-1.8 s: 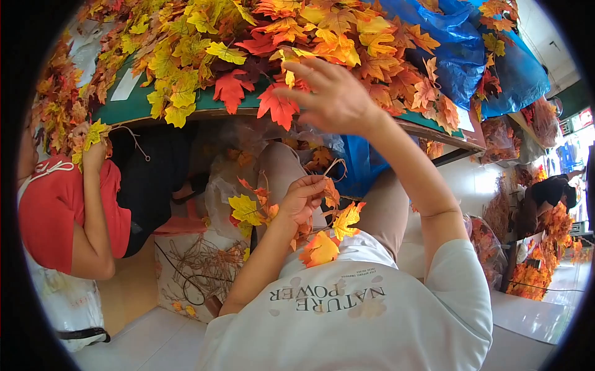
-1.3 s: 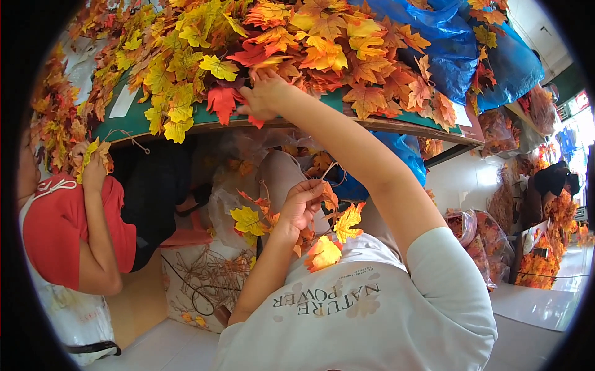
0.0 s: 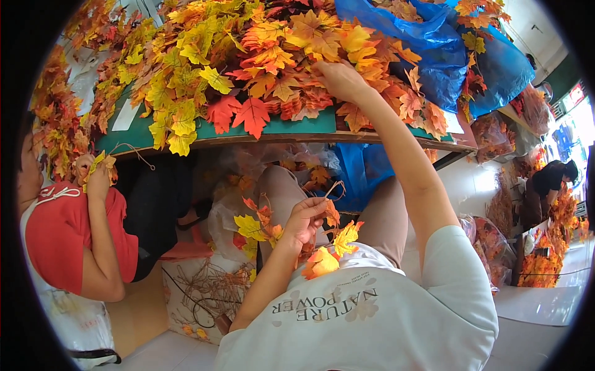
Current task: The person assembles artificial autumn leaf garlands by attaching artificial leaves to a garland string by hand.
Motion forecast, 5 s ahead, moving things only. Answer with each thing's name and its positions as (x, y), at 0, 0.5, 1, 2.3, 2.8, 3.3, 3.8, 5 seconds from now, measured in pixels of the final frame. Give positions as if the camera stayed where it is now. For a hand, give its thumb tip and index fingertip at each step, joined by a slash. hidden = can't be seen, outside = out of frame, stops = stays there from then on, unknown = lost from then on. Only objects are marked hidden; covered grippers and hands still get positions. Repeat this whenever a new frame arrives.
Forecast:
autumn leaf garland on brown string: (297, 232) (296, 232) (296, 233) (308, 240) (309, 240) (307, 241) (294, 246) (287, 236)
orange two-leaf sprig: hidden (287, 85) (287, 74) (331, 169) (332, 174) (339, 192) (336, 199) (328, 185)
left hand: (324, 202)/(327, 199) (324, 203)/(326, 199) (322, 201)/(325, 198) (329, 198)/(324, 193) (328, 198)/(322, 193) (329, 205)/(325, 202) (321, 198)/(325, 198) (323, 199)/(319, 182)
right hand: (325, 77)/(319, 69) (303, 77)/(301, 76) (308, 63)/(303, 59) (338, 180)/(334, 178) (335, 188)/(333, 186) (336, 200)/(335, 193) (336, 210)/(334, 203) (243, 90)/(253, 87)

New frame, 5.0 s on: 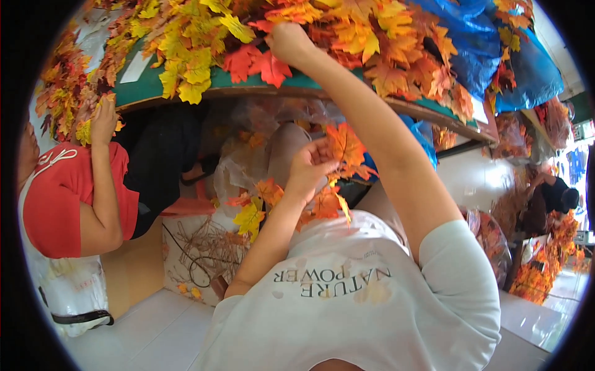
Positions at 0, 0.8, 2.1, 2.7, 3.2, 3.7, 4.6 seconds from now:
autumn leaf garland on brown string: (296, 199) (313, 202) (316, 201) (302, 195) (294, 199) (302, 194) (298, 191)
red and burgundy leaf sprig: (270, 65) (346, 124) (340, 138) (354, 155) (332, 149) (328, 172) (332, 175)
left hand: (339, 164)/(336, 145) (334, 154)/(332, 143) (336, 161)/(334, 147) (339, 164)/(337, 163) (324, 151)/(331, 150) (328, 163)/(335, 157) (318, 167)/(325, 158)
right hand: (263, 42)/(275, 41) (346, 141)/(342, 136) (344, 155)/(344, 153) (333, 181)/(333, 174) (342, 170)/(342, 168) (350, 191)/(339, 181) (426, 71)/(423, 65)

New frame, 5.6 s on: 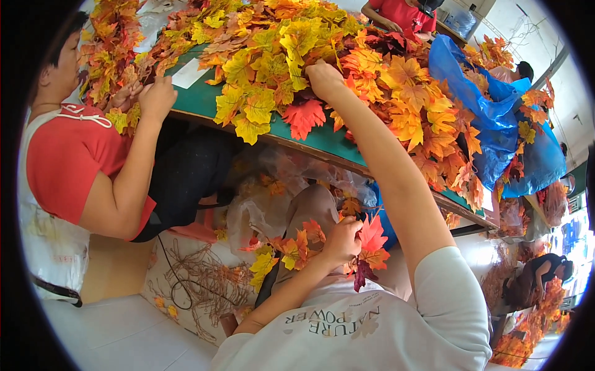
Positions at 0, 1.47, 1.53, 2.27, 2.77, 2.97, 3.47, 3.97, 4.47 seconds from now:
autumn leaf garland on brown string: (307, 249) (334, 260) (335, 261) (332, 257) (318, 255) (327, 258) (333, 261) stops
red and burgundy leaf sprig: (367, 250) (366, 253) (372, 253) (360, 239) hidden hidden hidden hidden hidden
yellow two-leaf sprig: (297, 72) (380, 216) (382, 219) (415, 221) (367, 227) (374, 217) (376, 219) stops
left hand: (355, 237)/(357, 231) (361, 234)/(364, 225) (360, 229)/(365, 222) (346, 222)/(354, 217) (355, 227)/(353, 221) (361, 229)/(357, 220) (365, 230)/(364, 220) stops
right hand: (311, 79)/(311, 75) (370, 225)/(367, 221) (374, 227)/(372, 221) (414, 225)/(416, 212) (360, 230)/(363, 224) (377, 225)/(376, 223) (375, 226)/(373, 222) stops

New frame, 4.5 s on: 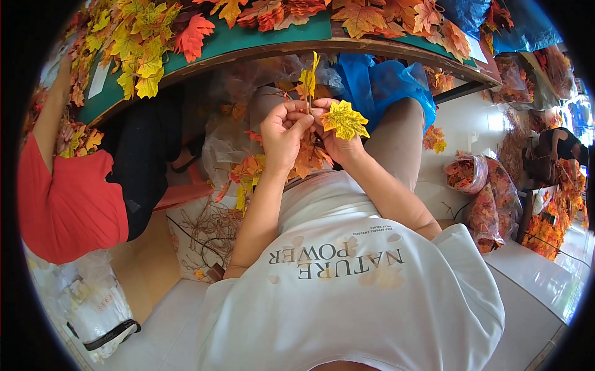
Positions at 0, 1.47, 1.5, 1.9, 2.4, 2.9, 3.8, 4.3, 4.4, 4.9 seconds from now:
yellow two-leaf sprig: (325, 102) (327, 97) (327, 97) (327, 98) (325, 99) (325, 104) (324, 108) (325, 108) (319, 104) (294, 88)
right hand: (326, 107)/(322, 101) (323, 108)/(319, 105) (323, 109)/(318, 105) (324, 108)/(321, 104) (321, 111)/(319, 107) (318, 112)/(314, 114) (317, 119)/(313, 121) (322, 129)/(318, 122) (338, 112)/(335, 104) (313, 101)/(318, 85)

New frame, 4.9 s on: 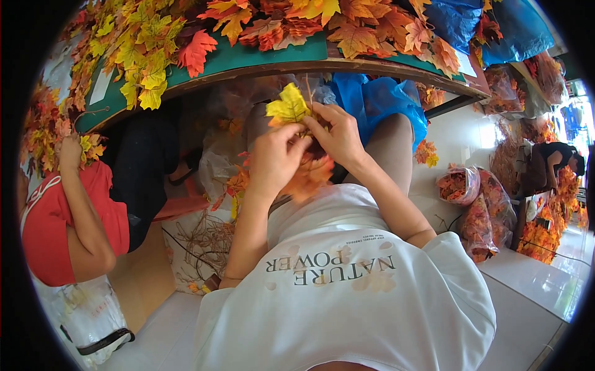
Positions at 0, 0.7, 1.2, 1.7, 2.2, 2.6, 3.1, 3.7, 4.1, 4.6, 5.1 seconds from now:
autumn leaf garland on brown string: (293, 178) (275, 187) (277, 187) (279, 191) (282, 187) (284, 189) (285, 192) (275, 194) (275, 194) (275, 195) (282, 194)
yellow two-leaf sprig: (290, 107) (293, 139) (305, 148) (304, 149) (303, 144) (306, 157) (308, 160) (308, 160) (306, 163) stops
orange two-leaf sprig: hidden hidden (276, 5) outside (292, 90) (296, 98) (297, 103) (310, 123) (310, 116) (316, 121) (319, 115)
left hand: (305, 139)/(303, 128) (282, 122)/(282, 112) (301, 131)/(304, 118) (296, 130)/(299, 118) (288, 122)/(285, 109) (293, 124)/(287, 109) (295, 125)/(289, 112) (303, 133)/(299, 128) (305, 133)/(302, 129) (307, 139)/(305, 140) (306, 127)/(304, 118)
right hand: (308, 120)/(313, 104) (304, 135)/(302, 125) (290, 12)/(284, 11) outside (298, 93)/(297, 86) (303, 109)/(301, 104) (304, 118)/(302, 115) (311, 131)/(309, 121) (312, 130)/(310, 129) (314, 137)/(313, 137) (316, 129)/(314, 121)

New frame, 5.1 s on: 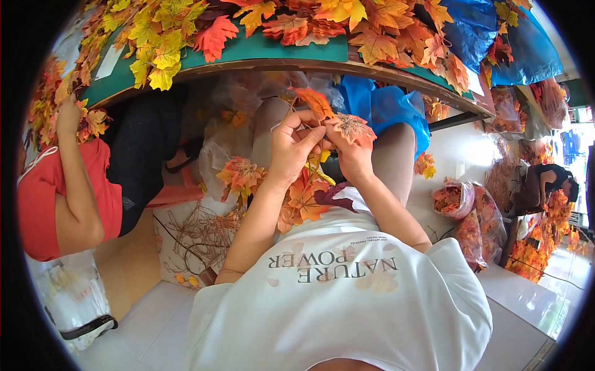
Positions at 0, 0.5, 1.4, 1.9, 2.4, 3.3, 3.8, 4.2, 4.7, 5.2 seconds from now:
autumn leaf garland on brown string: (290, 190) (297, 199) (306, 203) (310, 213) (308, 207) (308, 204) (311, 205) (309, 204) (307, 203) (303, 198)
red and burgundy leaf sprig: (325, 193) (328, 207) (336, 212) (340, 222) (342, 218) stops
yellow two-leaf sprig: (321, 164) (332, 177) (338, 181) (347, 196) (347, 187) (352, 183) (344, 176) (344, 173) hidden hidden
orange two-leaf sprig: (335, 117) (350, 131) (380, 138) (381, 153) (384, 130) (384, 134) (384, 137) (384, 139) (382, 146) (377, 153)
left hand: (322, 126)/(321, 118) (335, 140)/(333, 128) (344, 143)/(347, 122) (351, 158)/(358, 133) (353, 151)/(357, 131) (357, 153)/(359, 133) (354, 149)/(352, 139) (354, 148)/(354, 138) (356, 151)/(359, 137) (352, 148)/(355, 135)
right hand: (330, 130)/(329, 122) (351, 141)/(339, 121) (354, 146)/(352, 135) (379, 162)/(371, 144) (362, 144)/(361, 149) (367, 143)/(368, 144) (363, 147)/(362, 149) (365, 148)/(364, 145) (387, 139)/(372, 130) (374, 148)/(367, 142)

